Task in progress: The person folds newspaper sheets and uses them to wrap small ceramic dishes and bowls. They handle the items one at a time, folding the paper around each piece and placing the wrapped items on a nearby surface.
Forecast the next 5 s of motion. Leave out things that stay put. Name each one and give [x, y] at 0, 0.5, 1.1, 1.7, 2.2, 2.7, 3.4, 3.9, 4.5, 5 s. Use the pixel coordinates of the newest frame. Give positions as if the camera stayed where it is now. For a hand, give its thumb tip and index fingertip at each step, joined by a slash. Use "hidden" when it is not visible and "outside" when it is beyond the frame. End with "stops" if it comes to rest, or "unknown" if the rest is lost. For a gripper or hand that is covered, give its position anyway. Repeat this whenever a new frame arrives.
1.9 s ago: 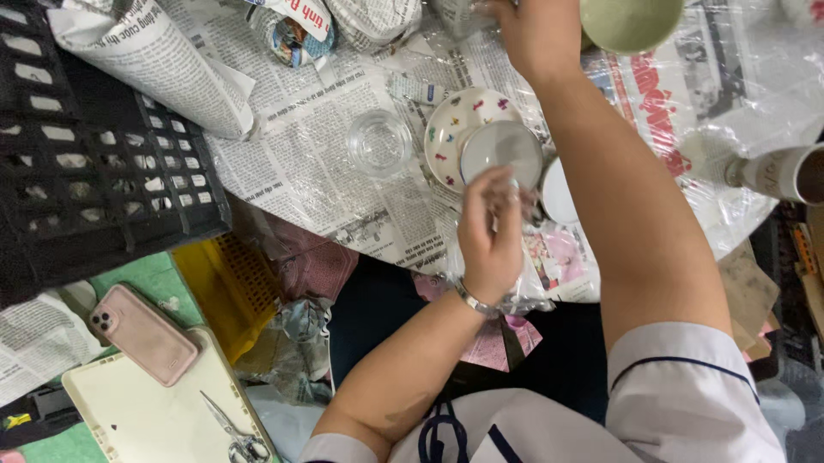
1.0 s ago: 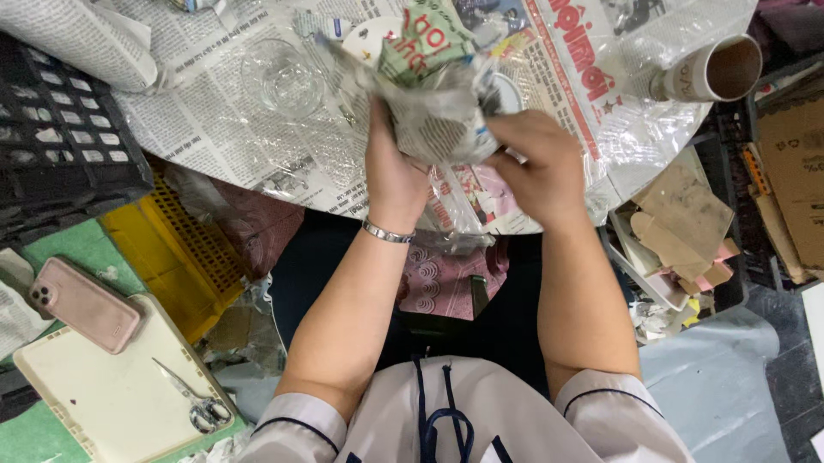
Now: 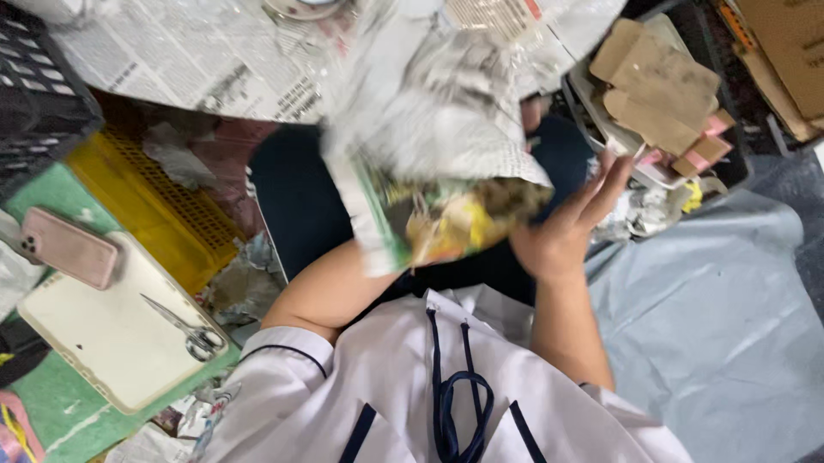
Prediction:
green colour-printed newspaper sheet: [431, 148] [107, 309] hidden hidden hidden hidden hidden hidden hidden hidden
newspaper wrapping with blue lettering: hidden hidden hidden hidden outside [366, 46] [370, 33] [351, 27] [358, 45] [367, 47]
left hand: [428, 110]/[457, 88] [168, 299]/[191, 282] [303, 233]/[283, 222] [303, 214]/[274, 196] [361, 40]/[367, 16] [354, 69]/[357, 11] [352, 56]/[362, 20] [320, 42]/[345, 13] [300, 44]/[337, 22] [348, 62]/[337, 25]
right hand: [510, 189]/[588, 166] [317, 304]/[255, 230] [307, 238]/[290, 229] [344, 196]/[319, 162] [488, 2]/outside [394, 101]/[390, 45] [393, 42]/[398, 32] [403, 38]/[412, 26] [377, 79]/[380, 3] [386, 83]/[378, 44]

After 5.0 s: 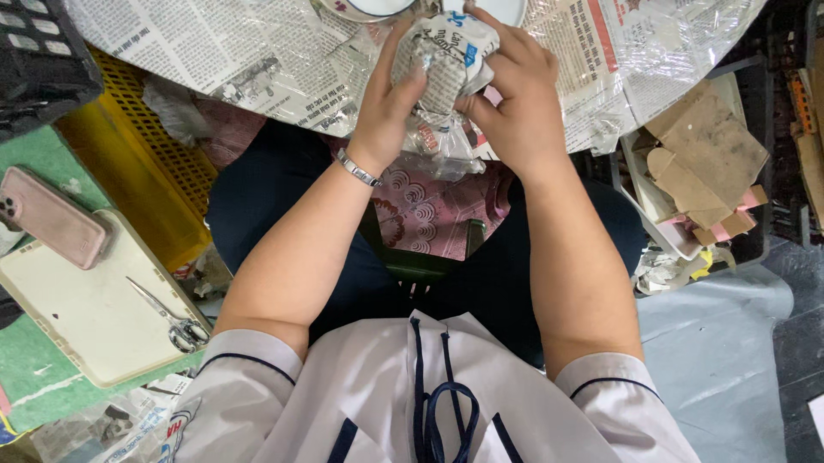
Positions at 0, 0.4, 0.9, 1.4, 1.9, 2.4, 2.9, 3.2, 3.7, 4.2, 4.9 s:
newspaper wrapping with blue lettering: [445, 59] [436, 55] [447, 50] [411, 80] [413, 83] [436, 92] [425, 76] [429, 75] [410, 79] [423, 90] [428, 72]
left hand: [422, 73]/[416, 17] [381, 52]/[415, 17] [380, 48]/[397, 8] [356, 54]/[374, 3] [381, 78]/[378, 21] [423, 79]/[420, 33] [357, 43]/[366, 3] [335, 41]/[360, 9] [316, 39]/[356, 16] [380, 59]/[383, 21] [336, 45]/[364, 9]
right hand: [456, 105]/[460, 62] [460, 73]/[468, 54] [517, 58]/[530, 42] [514, 87]/[509, 75] [438, 130]/[425, 106] [444, 115]/[437, 86] [467, 67]/[472, 53] [477, 63]/[482, 48] [475, 80]/[472, 62] [443, 107]/[460, 77] [481, 74]/[488, 57]

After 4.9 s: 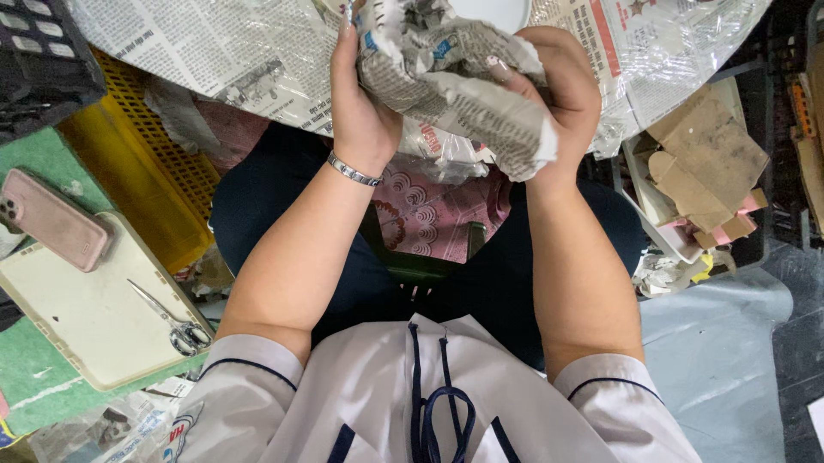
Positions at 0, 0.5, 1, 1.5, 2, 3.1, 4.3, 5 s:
newspaper wrapping with blue lettering: [440, 71] [415, 68] [369, 105] [473, 176] [479, 164] [498, 147] [464, 161] [480, 166]
small white bowl: [492, 12] [492, 12] [527, 12] outside [557, 14] [634, 4] stops
crumpled newspaper scrap: hidden hidden outside outside outside outside [521, 322] hidden
left hand: [345, 39]/[375, 2] [335, 46]/[341, 6] [368, 32]/outside [499, 67]/[510, 59] [507, 73]/[520, 29] [475, 50]/[474, 15] [454, 66]/[492, 76] [457, 71]/[501, 65]
right hand: [496, 75]/[504, 58] [552, 83]/[533, 69] [540, 39]/outside outside/[614, 0] outside [510, 22]/[550, 45] [523, 315]/[512, 293] [531, 156]/[561, 93]

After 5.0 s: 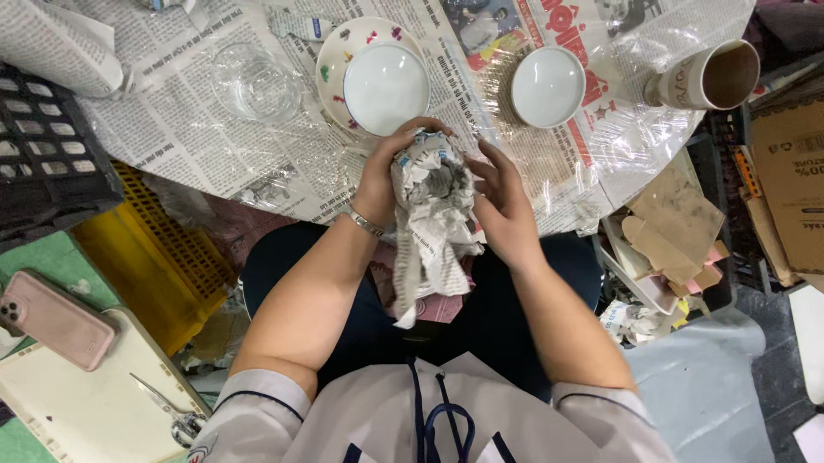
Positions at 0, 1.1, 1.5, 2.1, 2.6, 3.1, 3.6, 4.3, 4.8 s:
newspaper wrapping with blue lettering: [434, 206] [508, 281] [474, 255] [468, 241] [492, 265] [485, 267] [501, 257] [496, 253] [493, 250]
left hand: [403, 133]/[437, 127] [450, 295]/[451, 241] [433, 269]/[427, 224] [456, 270]/[421, 225] [465, 295]/[469, 261] [471, 301]/[454, 244] [468, 302]/[465, 269] [460, 269]/[442, 236] [458, 263]/[457, 241]
right hand: [474, 194]/[489, 144] [514, 274]/[520, 244] [479, 268]/[481, 253] [504, 297]/[525, 292] [469, 297]/[477, 278] [476, 283]/[485, 281] [451, 310]/[465, 280] [447, 306]/[452, 294] [460, 290]/[483, 264]

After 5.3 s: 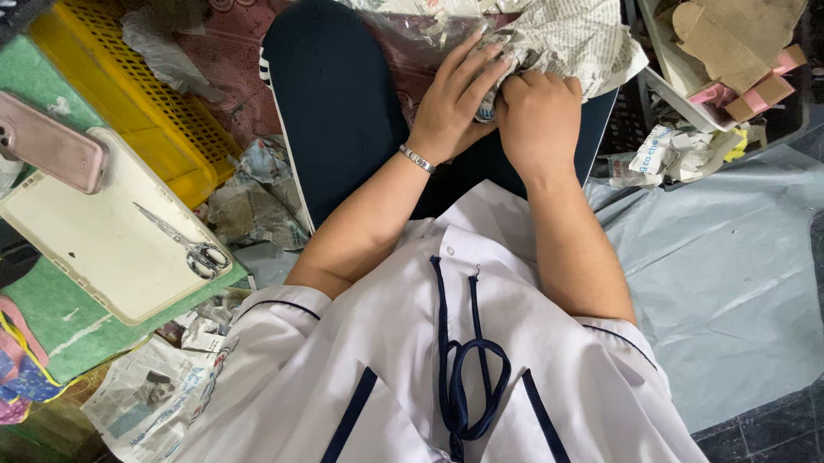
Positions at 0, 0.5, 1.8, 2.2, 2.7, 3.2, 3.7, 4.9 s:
newspaper wrapping with blue lettering: [554, 49] [548, 55] [554, 47] [553, 60] [541, 72] [537, 75] [541, 70] outside
left hand: [505, 113]/[508, 63] [505, 111]/[492, 41] [505, 115]/[488, 45] [485, 103]/[483, 28] [504, 122]/[487, 31] [494, 133]/[492, 36] [506, 132]/[497, 37] outside
right hand: [501, 97]/[510, 98] [517, 99]/[522, 90] [511, 101]/[523, 91] [530, 137]/[541, 135] [521, 121]/[585, 86] [531, 108]/[532, 87] [563, 69]/[578, 53] outside

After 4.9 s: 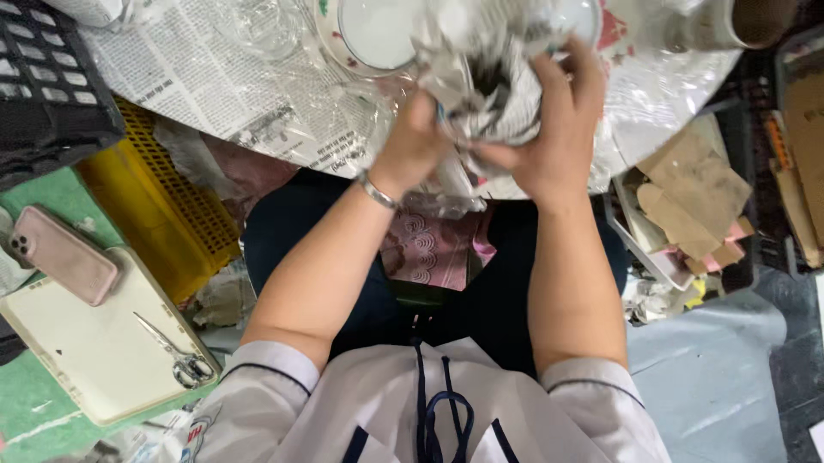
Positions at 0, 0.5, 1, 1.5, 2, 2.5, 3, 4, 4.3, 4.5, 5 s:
newspaper wrapping with blue lettering: [479, 75] [460, 32] [449, 40] [476, 44] [494, 32] [460, 30] [350, 37] [526, 102] [517, 208] [597, 267] [588, 303]
blue-patterned ceramic cup: hidden hidden hidden hidden hidden [549, 27] [517, 34] hidden hidden hidden hidden
left hand: [468, 112]/[467, 64] [415, 20]/[428, 3] [415, 29]/outside [447, 50]/[457, 29] [478, 11]/[476, 9] [428, 42]/[419, 11] [352, 38]/[356, 18] [463, 142]/[470, 81] [454, 183]/[457, 171] [479, 221]/[502, 215] [512, 240]/[515, 220]
right hand: [465, 139]/[539, 49] [470, 68]/[499, 16] [501, 41]/[505, 4] [472, 75]/outside [512, 61]/outside [521, 69]/[581, 5] [481, 81]/[540, 32] [519, 149]/[562, 122] [541, 241]/[579, 213] [565, 297]/[591, 269] [592, 299]/[588, 276]

